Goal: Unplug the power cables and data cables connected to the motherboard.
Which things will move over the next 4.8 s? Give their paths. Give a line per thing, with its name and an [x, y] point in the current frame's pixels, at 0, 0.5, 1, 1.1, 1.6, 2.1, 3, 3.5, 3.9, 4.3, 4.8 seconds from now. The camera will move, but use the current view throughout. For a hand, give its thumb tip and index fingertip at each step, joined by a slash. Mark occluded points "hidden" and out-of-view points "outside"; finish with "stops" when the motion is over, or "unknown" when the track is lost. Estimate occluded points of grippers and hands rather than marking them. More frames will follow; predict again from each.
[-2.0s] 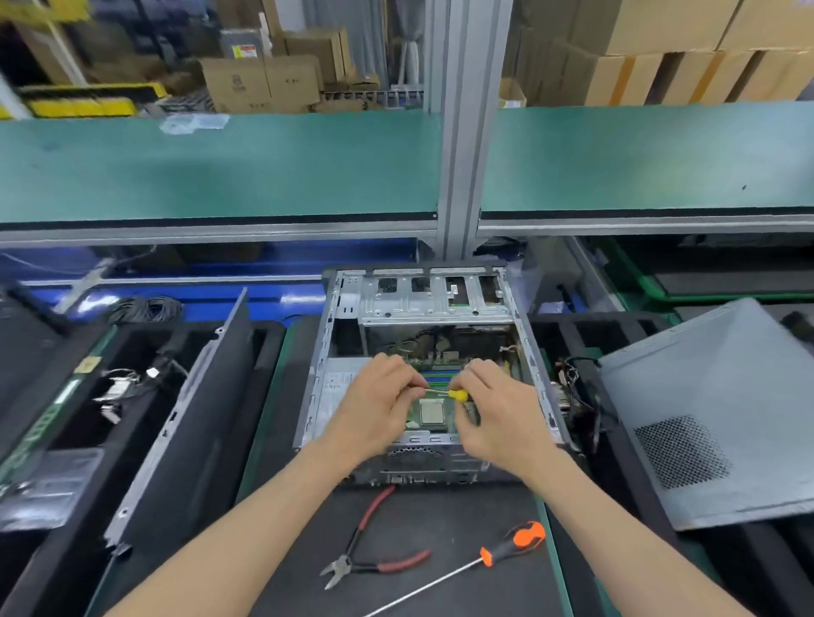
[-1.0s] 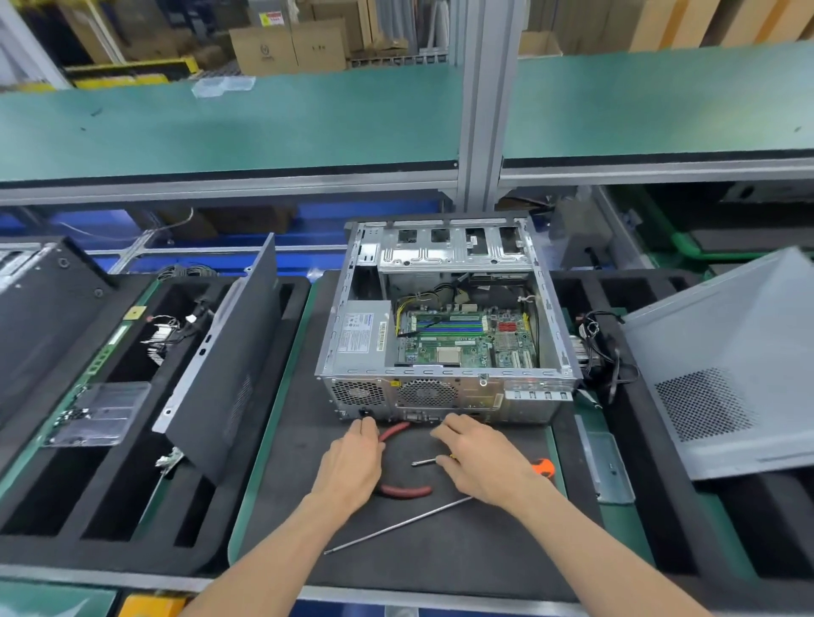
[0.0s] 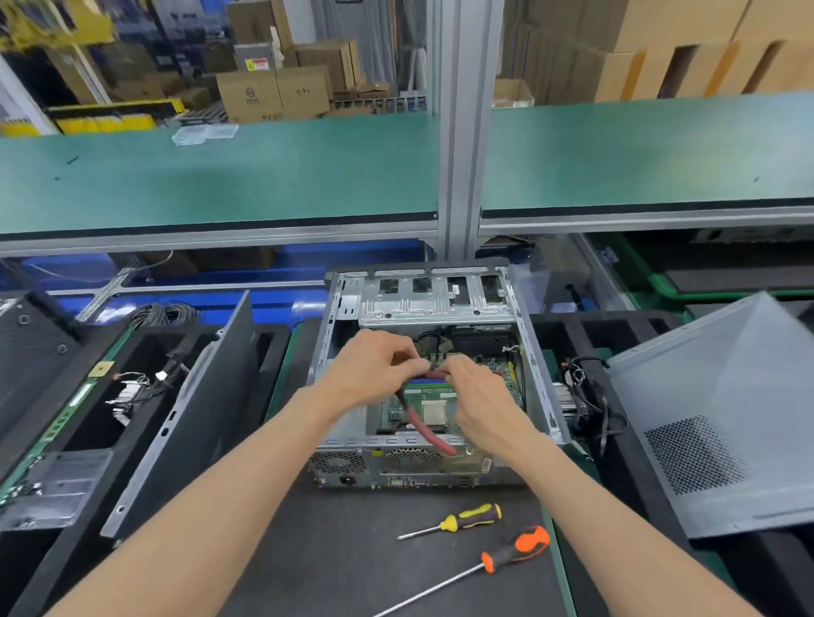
red-handled cutting pliers: [420, 405] [432, 366] [456, 359] [453, 364] [452, 366] [446, 365] [434, 382] stops
yellow and black power cable bundle: [426, 341] [426, 341] [412, 345] [418, 351] [421, 347] [412, 354] stops
left hand: [424, 361]/[415, 371] [428, 321]/[426, 337] [395, 356]/[396, 357] [403, 352]/[403, 357] [415, 358]/[411, 359] [408, 348]/[404, 357] [403, 347]/[398, 358] [401, 347]/[396, 360] [400, 347]/[396, 360] [403, 358]/[407, 360] [404, 357]/[402, 364]
right hand: [465, 388]/[444, 375] [407, 381]/[437, 330] [448, 387]/[462, 350] [445, 391]/[459, 353] [445, 382]/[448, 357] [453, 379]/[440, 371] [432, 397]/[437, 361] [431, 395]/[439, 366] [434, 394]/[437, 363] [450, 383]/[447, 361] [457, 385]/[450, 371]

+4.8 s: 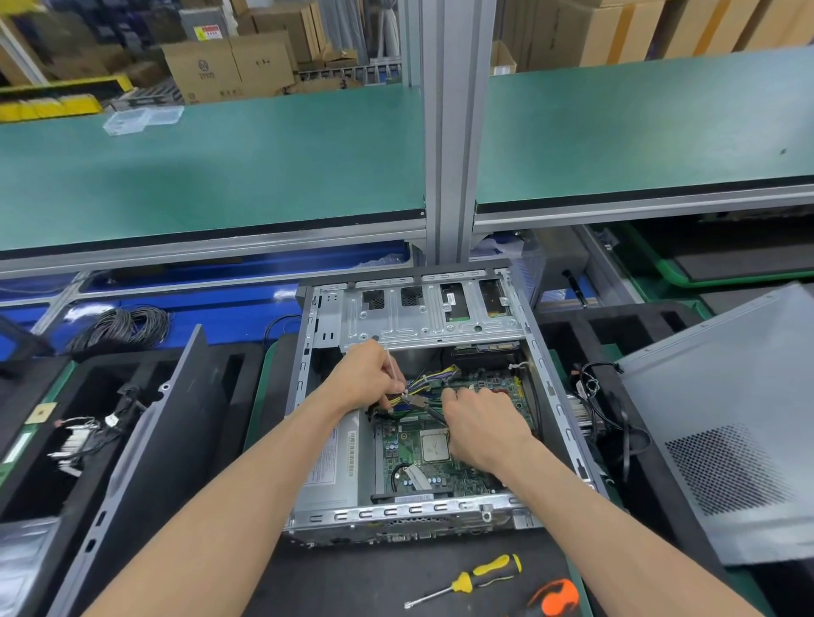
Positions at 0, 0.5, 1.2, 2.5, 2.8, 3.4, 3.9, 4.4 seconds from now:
red-handled cutting pliers: [436, 415] [445, 416] [451, 420] stops
white zip tie: [392, 374] [393, 371] [483, 329] [610, 371] stops
yellow and black power cable bundle: [411, 389] [418, 389] [430, 383] [435, 382] [427, 392] [387, 401] stops
left hand: [398, 388]/[396, 397] [398, 378]/[399, 385] [513, 329]/[497, 326] [419, 400]/[424, 403] [422, 391]/[447, 386] [430, 387]/[386, 392] [397, 379]/[412, 352] [405, 367]/[405, 367]
right hand: [462, 420]/[453, 401] [468, 427]/[455, 416] [474, 436]/[462, 423] [470, 435]/[462, 427] [470, 435]/[460, 432] [468, 433]/[464, 434] stops

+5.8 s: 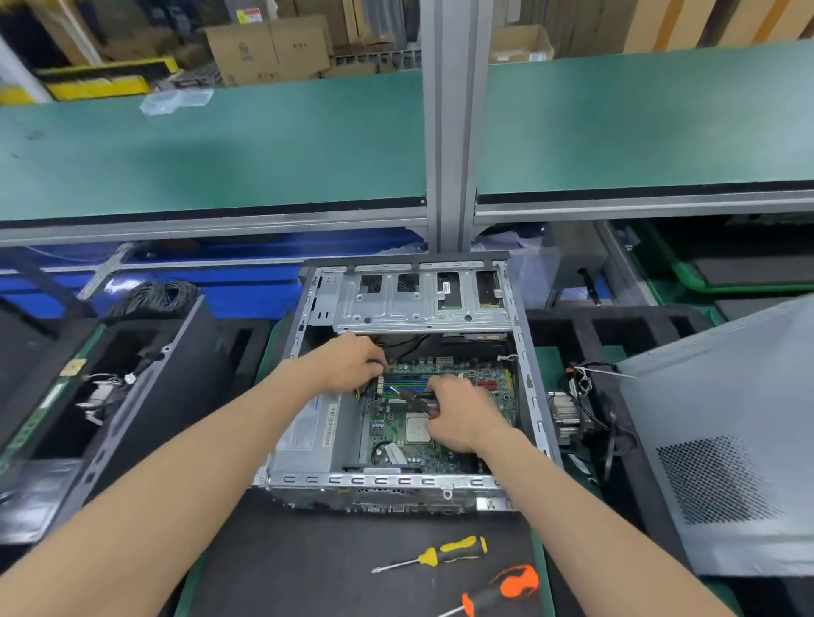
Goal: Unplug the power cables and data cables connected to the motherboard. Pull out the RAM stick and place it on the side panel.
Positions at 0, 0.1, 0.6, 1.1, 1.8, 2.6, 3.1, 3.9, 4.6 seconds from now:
red-handled cutting pliers: [424, 406] [424, 406] [410, 428] [333, 565] [337, 582] [348, 551] stops
yellow and black power cable bundle: [375, 370] [374, 370] [366, 362] [369, 372] [370, 367] [355, 357] stops
left hand: [378, 361]/[385, 365] [374, 359]/[381, 362] [342, 368]/[358, 367] [345, 396]/[357, 382] [347, 390]/[364, 382] [395, 401]/[401, 389] [414, 451]/[420, 411] [415, 444]/[417, 408] [416, 442]/[413, 411]
right hand: [435, 414]/[431, 397] [428, 415]/[422, 389] [401, 455]/[390, 403] [330, 603]/[306, 540] [304, 573]/[312, 537] [431, 399]/[428, 387] [430, 443]/[439, 411] [427, 433]/[440, 415] [434, 393]/[448, 389]

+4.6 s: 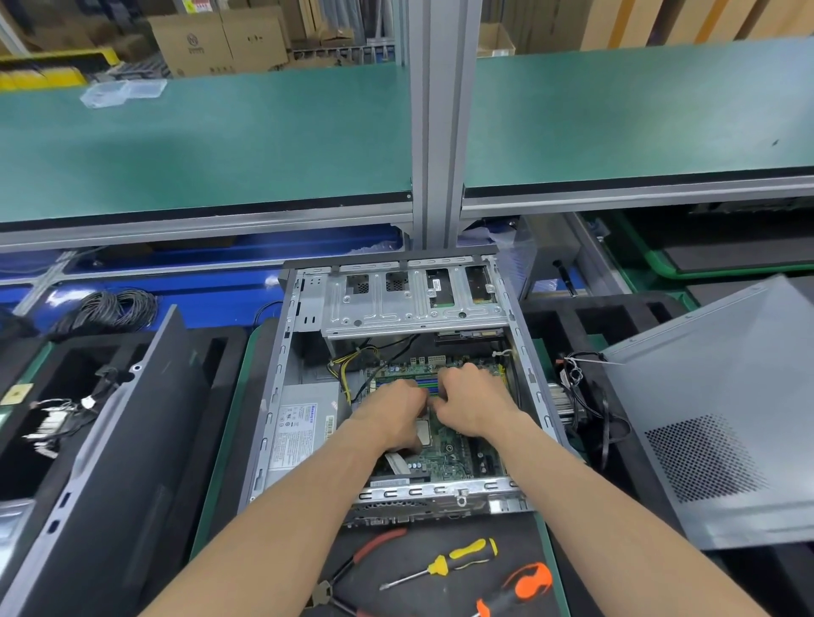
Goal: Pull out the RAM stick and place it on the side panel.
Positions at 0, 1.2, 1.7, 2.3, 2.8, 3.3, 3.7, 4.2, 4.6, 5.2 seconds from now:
square CPU chip: [422, 431] [422, 430] [416, 417] [450, 355] [489, 345] [553, 352] [555, 403] [541, 422] [539, 423] hidden
left hand: [416, 446]/[411, 415] [416, 448]/[416, 417] [410, 436]/[406, 404] [453, 378]/[447, 349] [486, 375]/[478, 336] [499, 351]/[509, 326] [511, 358]/[550, 356] [511, 357]/[540, 367] [512, 357]/[540, 367] [481, 332]/[496, 323]
right hand: [432, 395]/[446, 389] [455, 409]/[450, 403] [454, 398]/[435, 397] [450, 358]/[426, 358] [489, 341]/[488, 336] [561, 351]/[560, 340] [558, 400]/[560, 390] [546, 425]/[546, 414] [542, 420]/[546, 414] [562, 326]/[555, 323]

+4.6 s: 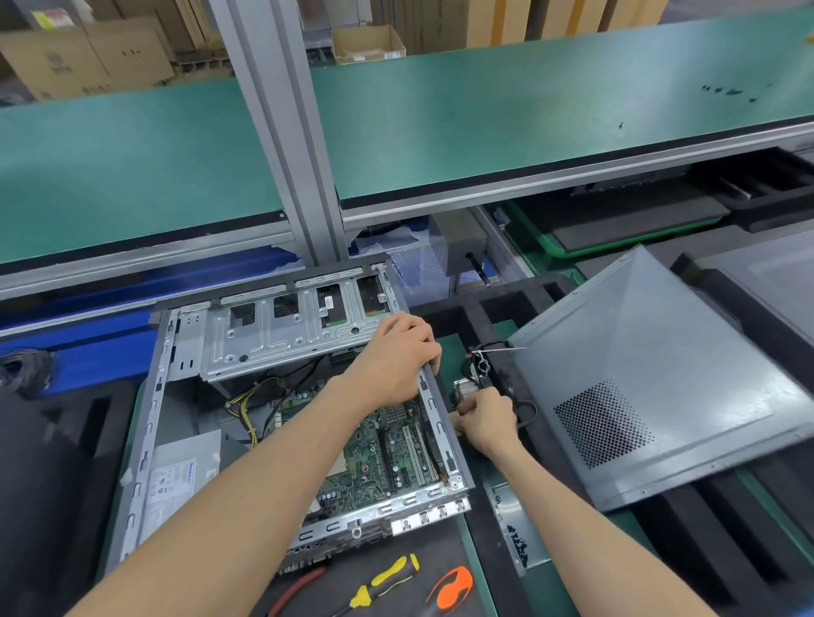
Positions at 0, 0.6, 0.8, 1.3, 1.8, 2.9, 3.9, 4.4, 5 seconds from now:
left hand: [409, 366]/[436, 371] [367, 348]/[380, 337] [330, 365]/[335, 358] [281, 423]/[299, 414] [281, 427]/[297, 420] [282, 421]/[280, 414] [276, 430]/[273, 414] [279, 436]/[283, 422] [279, 424]/[279, 422]
right hand: [456, 419]/[459, 412] [446, 329]/[440, 326] [392, 322]/[387, 320] [357, 441]/[338, 448] [362, 462]/[346, 465] [377, 397]/[373, 395] [381, 417]/[372, 397] [368, 413]/[373, 399] [371, 411]/[372, 397]

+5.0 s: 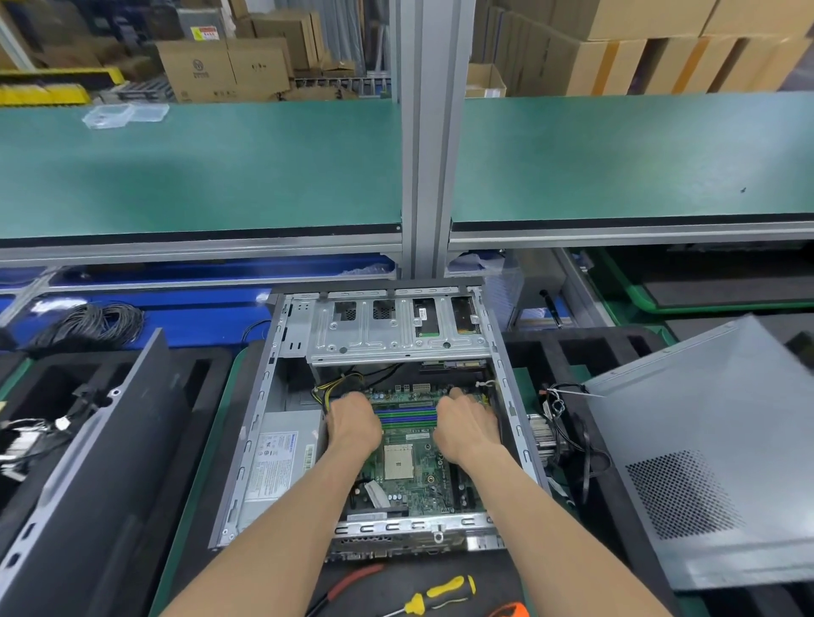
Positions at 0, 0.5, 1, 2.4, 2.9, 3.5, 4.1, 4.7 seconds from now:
green RAM stick: [404, 407] [404, 407] [396, 405] [401, 398] [408, 408] [508, 419] [560, 527] [553, 559]
left hand: [359, 417]/[359, 415] [344, 406]/[343, 398] [341, 405]/[341, 417] [372, 397]/[371, 393] [390, 395]/[388, 403] [496, 365]/[493, 359] [535, 402]/[542, 386] [536, 403]/[540, 380]
right hand: [447, 424]/[448, 412] [446, 417]/[449, 409] [445, 416]/[446, 413] [445, 413]/[425, 398] [419, 419]/[413, 406] [509, 384]/[499, 392] [556, 495]/[560, 508] [544, 495]/[550, 499]

